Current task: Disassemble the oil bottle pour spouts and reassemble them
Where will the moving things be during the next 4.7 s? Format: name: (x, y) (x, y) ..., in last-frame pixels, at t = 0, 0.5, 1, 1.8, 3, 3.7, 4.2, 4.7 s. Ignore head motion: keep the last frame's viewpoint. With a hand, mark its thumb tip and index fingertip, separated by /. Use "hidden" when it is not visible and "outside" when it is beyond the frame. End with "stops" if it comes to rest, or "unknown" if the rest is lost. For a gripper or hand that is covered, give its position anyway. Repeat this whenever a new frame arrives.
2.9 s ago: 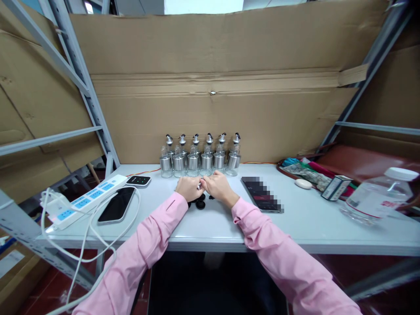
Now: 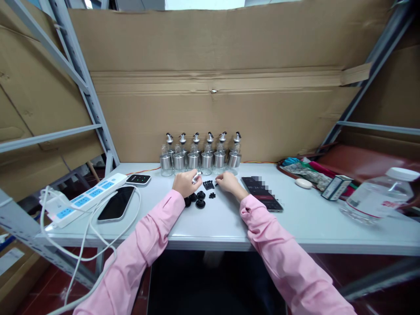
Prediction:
left hand: (198, 177)/(194, 181) (198, 177)/(194, 181) (203, 176)/(197, 176) (200, 176)/(199, 175) (199, 178)/(200, 176) (197, 175)/(197, 173) (195, 178)/(194, 171) (199, 185)/(199, 175)
right hand: (219, 180)/(216, 181) (220, 182)/(217, 181) (224, 182)/(220, 180) (217, 183)/(215, 183) (215, 183)/(212, 183) (212, 183)/(210, 183) (214, 185)/(204, 187) (198, 183)/(197, 186)

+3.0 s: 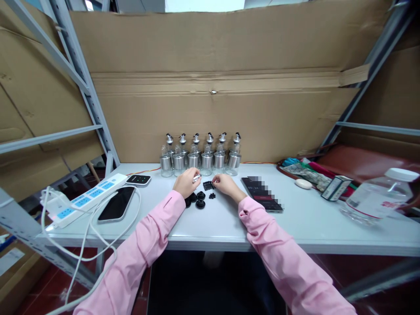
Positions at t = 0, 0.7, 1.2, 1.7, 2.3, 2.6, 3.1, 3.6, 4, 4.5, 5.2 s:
small black spout tip: hidden hidden hidden hidden hidden (202, 176) (202, 176) (205, 176) (207, 177) (210, 175) (213, 189)
right hand: (215, 184)/(212, 183) (212, 184)/(210, 184) (214, 185)/(204, 187) (198, 183)/(197, 187) (202, 174)/(205, 182) (202, 175)/(204, 182) (202, 176)/(206, 183) (203, 176)/(207, 183) (205, 172)/(211, 179) (210, 173)/(212, 180) (214, 189)/(214, 191)

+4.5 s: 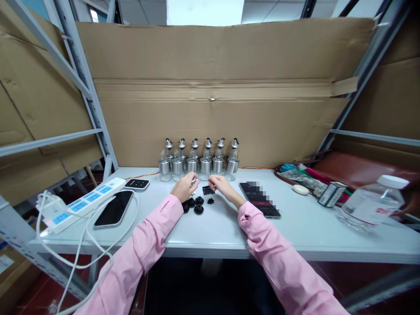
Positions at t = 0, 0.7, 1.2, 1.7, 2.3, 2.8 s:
small black spout tip: (209, 180) (211, 194) (212, 197) (212, 197) (209, 197) (207, 201)
right hand: (208, 177)/(211, 185) (213, 194)/(212, 196) (212, 195)/(214, 198) (210, 194)/(214, 199) (207, 196)/(214, 199) (204, 201)/(211, 200)

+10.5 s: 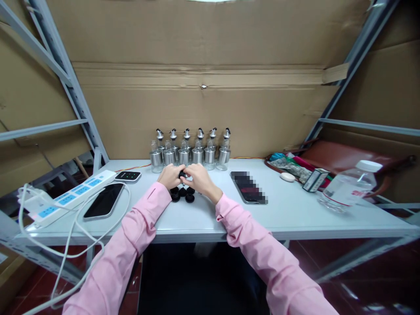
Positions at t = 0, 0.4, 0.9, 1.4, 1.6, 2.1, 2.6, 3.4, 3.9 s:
stainless steel pour spout cap: (180, 174) (181, 175) (182, 176) (180, 175) (179, 174) (177, 180) (183, 174) (179, 173) (173, 169)
left hand: (180, 177)/(183, 175) (180, 177)/(184, 176) (185, 180)/(185, 172) (182, 177)/(183, 175) (181, 176)/(182, 174) (180, 186)/(180, 183) (185, 176)/(185, 169) (182, 175)/(180, 170) (177, 170)/(176, 167)

